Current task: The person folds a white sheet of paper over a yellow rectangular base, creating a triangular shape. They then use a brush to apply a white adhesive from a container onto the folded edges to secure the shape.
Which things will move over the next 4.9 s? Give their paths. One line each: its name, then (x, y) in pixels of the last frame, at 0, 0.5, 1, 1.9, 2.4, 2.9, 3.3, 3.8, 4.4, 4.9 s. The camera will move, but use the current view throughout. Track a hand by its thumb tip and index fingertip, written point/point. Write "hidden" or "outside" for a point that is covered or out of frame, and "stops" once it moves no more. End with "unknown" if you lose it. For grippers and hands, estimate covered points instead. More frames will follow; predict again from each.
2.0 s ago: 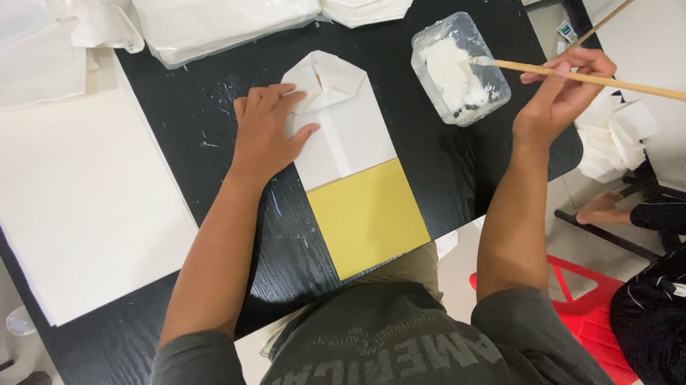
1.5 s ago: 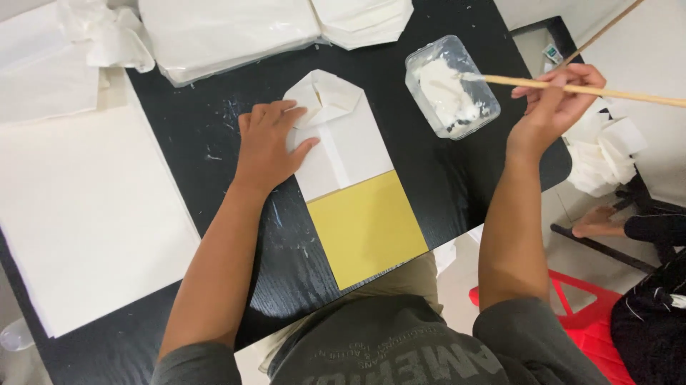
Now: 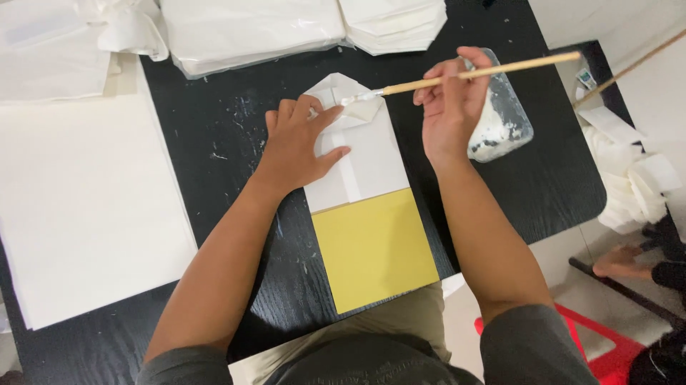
wooden glue brush: (463, 76) (466, 74) (468, 79) (451, 91) (453, 85) (432, 101) (434, 99) (450, 97) (437, 95) (448, 89)
left hand: (347, 150)/(340, 110) (348, 147)/(335, 100) (344, 142)/(340, 127) (383, 179)/(372, 146) (378, 177)/(366, 139) (381, 183)/(368, 144) (383, 185)/(370, 147) (383, 185)/(370, 149) (383, 186)/(370, 152) (383, 187)/(369, 156)
right hand: (450, 67)/(457, 55) (467, 65)/(459, 55) (450, 66)/(456, 55) (406, 90)/(423, 70) (408, 88)/(425, 67) (371, 113)/(386, 92) (374, 113)/(388, 91) (382, 110)/(395, 89) (380, 108)/(393, 90) (389, 107)/(399, 88)

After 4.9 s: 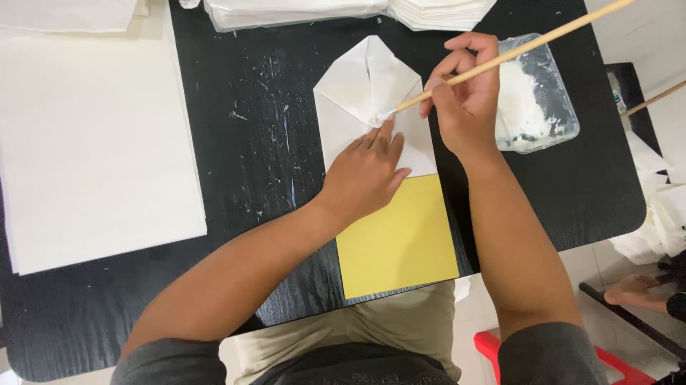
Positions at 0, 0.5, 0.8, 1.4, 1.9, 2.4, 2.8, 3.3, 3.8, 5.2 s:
wooden glue brush: (506, 57) (520, 55) (488, 65) (508, 61) (533, 58) (477, 72) (476, 74) (477, 74) (479, 77) (491, 69)
left hand: (408, 172)/(397, 136) (408, 173)/(399, 137) (407, 172)/(398, 136) (407, 173)/(399, 136) (407, 167)/(395, 142) (357, 116)/(375, 98) (358, 117)/(373, 108) stops
right hand: (434, 75)/(449, 52) (439, 71)/(458, 45) (418, 81)/(433, 54) (433, 76)/(453, 46) (459, 67)/(480, 35) (451, 76)/(470, 27) (451, 76)/(465, 41) (445, 75)/(453, 39) (444, 78)/(445, 52) (449, 73)/(455, 48)

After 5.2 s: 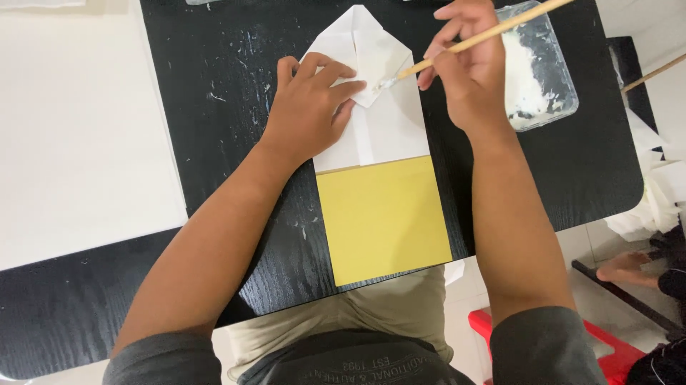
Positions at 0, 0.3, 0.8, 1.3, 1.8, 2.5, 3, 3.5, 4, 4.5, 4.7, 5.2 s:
wooden glue brush: (488, 34) (566, 13) outside (564, 18) (536, 43) (539, 81) stops
left hand: (348, 97)/(359, 88) (348, 98)/(359, 88) (348, 97)/(364, 86) (346, 99)/(359, 76) (354, 100)/(358, 75) (347, 93)/(355, 70) (346, 77)/(345, 57) (344, 80)/(348, 66) (335, 83)/(325, 94) (331, 96)/(332, 86) (331, 98)/(331, 83) (370, 109)/(363, 69)
right hand: (442, 44)/(449, 16) (480, 24)/(500, 4) (643, 13)/outside (589, 15)/(600, 7) (515, 58)/(532, 46) (486, 42)/(493, 27) (379, 83)/(379, 61) (376, 87)/(369, 68) (377, 91)/(364, 63) (382, 88)/(377, 68) (375, 93)/(370, 73) (388, 87)/(377, 75)

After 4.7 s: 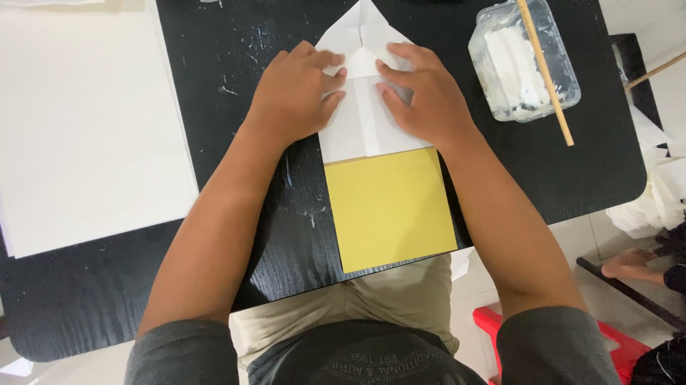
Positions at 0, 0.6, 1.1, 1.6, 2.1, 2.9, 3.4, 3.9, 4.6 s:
wooden glue brush: (546, 67) (546, 67) (546, 67) (546, 67) (546, 67) (546, 67) (546, 67) (532, 25) hidden
left hand: (339, 91)/(339, 77) (376, 102)/(370, 64) (380, 112)/(370, 70) (344, 98)/(347, 115) (375, 81)/(358, 56) (375, 95)/(361, 48) (355, 84)/(353, 51) (359, 85)/(344, 76) (358, 88)/(344, 73)
right hand: (382, 86)/(377, 66) (394, 80)/(384, 68) (392, 81)/(383, 73) (380, 90)/(373, 78) (378, 91)/(365, 57) (388, 82)/(380, 73) (413, 65)/(409, 62) (526, 38)/(525, 46) (606, 10)/(606, 5)

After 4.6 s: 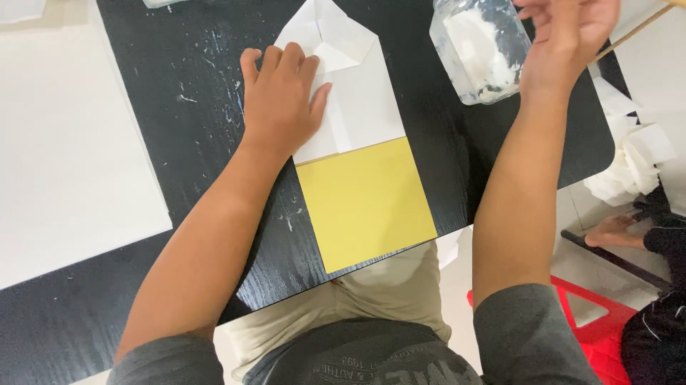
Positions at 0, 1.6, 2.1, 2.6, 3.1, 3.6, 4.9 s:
wooden glue brush: hidden hidden hidden hidden (561, 4) (616, 13) (430, 13)
folded white paper: (338, 81) (338, 81) (339, 82) (345, 99) (357, 127) (359, 127) (352, 124)
yellow rectangular board: (367, 203) (367, 203) (367, 202) (374, 216) (383, 249) stops
left hand: (325, 85)/(309, 71) (323, 84)/(312, 63) (331, 83)/(310, 52) (333, 78)/(313, 38) (350, 110)/(333, 71) (367, 113)/(362, 84) (384, 129)/(369, 76)

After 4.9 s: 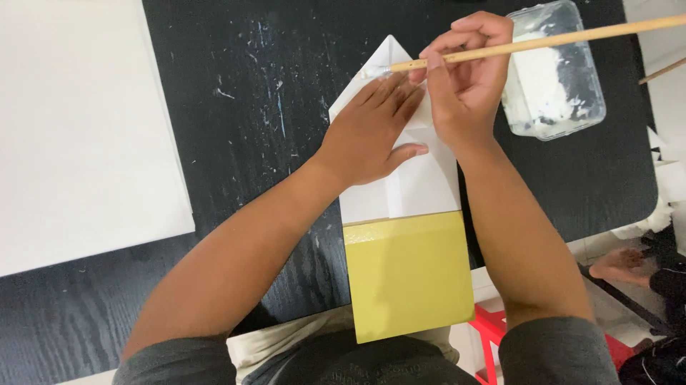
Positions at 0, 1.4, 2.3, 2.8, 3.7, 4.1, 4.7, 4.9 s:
wooden glue brush: (531, 45) (537, 44) (529, 67) (531, 67) (547, 43) (550, 44) (509, 45) (499, 48)
right hand: (433, 51)/(457, 33) (442, 42)/(464, 31) (428, 54)/(439, 48) (436, 48)/(446, 41) (457, 39)/(472, 29) (459, 40)/(469, 34) (459, 44)/(449, 45) (470, 44)/(465, 47)

